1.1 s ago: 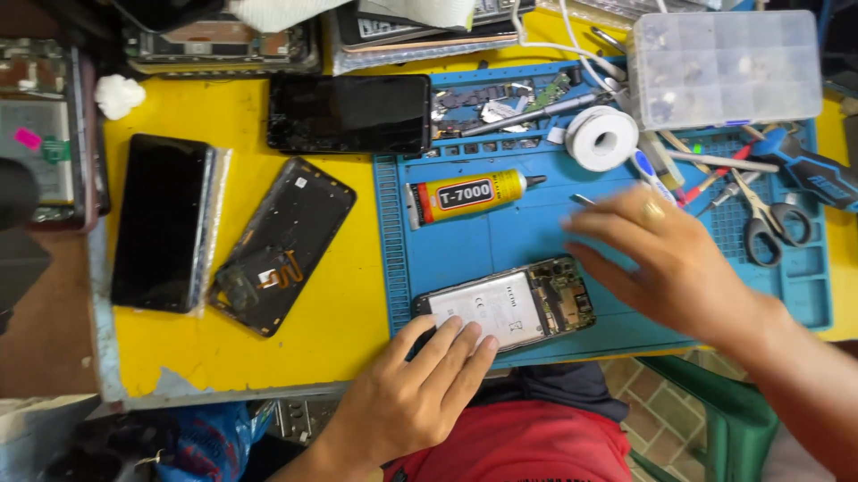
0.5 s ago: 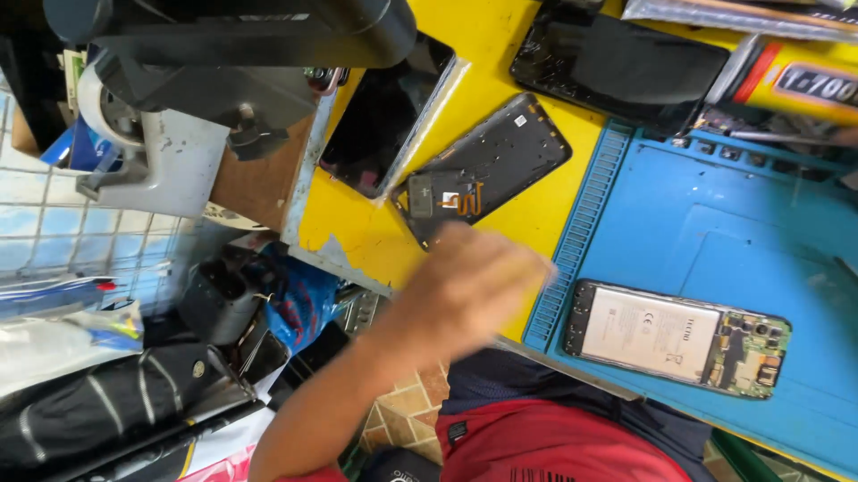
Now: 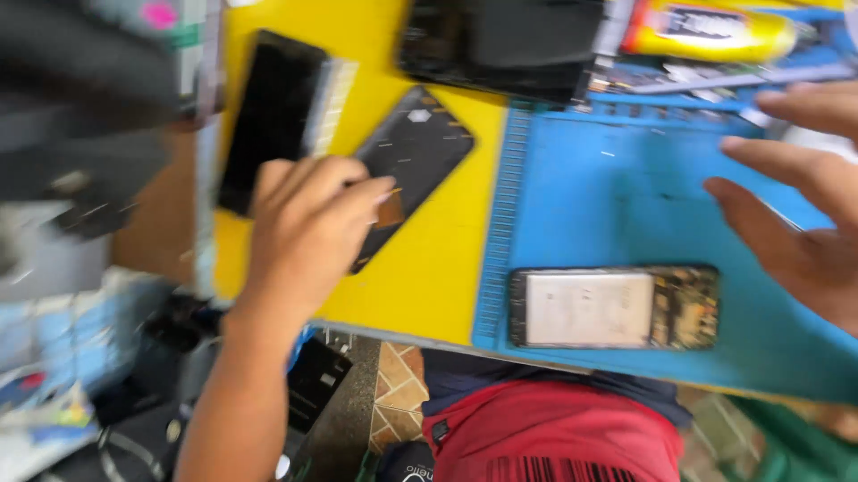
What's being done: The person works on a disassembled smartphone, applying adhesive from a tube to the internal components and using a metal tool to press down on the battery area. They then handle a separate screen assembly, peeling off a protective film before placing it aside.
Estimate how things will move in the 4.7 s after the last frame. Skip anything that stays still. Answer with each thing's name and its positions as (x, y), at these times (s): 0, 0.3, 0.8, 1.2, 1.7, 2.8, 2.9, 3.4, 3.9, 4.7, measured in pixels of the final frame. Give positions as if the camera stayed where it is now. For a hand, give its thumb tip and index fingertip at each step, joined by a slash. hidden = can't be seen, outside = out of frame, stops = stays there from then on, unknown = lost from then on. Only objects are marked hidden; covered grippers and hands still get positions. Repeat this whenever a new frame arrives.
small orange flex cable with sensor: (389, 208) (416, 227) (651, 294) (662, 275) (655, 299) (635, 292) (636, 293) (634, 294) (639, 293) (640, 285)
left hand: (371, 200)/(387, 184) (424, 214)/(425, 210) (656, 274)/(664, 276) (671, 285)/(684, 258) (643, 308)/(654, 285) (651, 301)/(659, 290) (657, 304)/(662, 293) (642, 302)/(657, 288) (650, 298)/(659, 284) (643, 289)/(643, 279)
right hand: (730, 192)/(740, 147) (792, 201)/(809, 187) (771, 285)/(777, 262) (693, 318)/(696, 272) (697, 317)/(684, 319) (696, 323)/(698, 299) (694, 322)/(694, 297) (688, 318)/(683, 295) (680, 314)/(675, 291) (672, 318)/(668, 289)

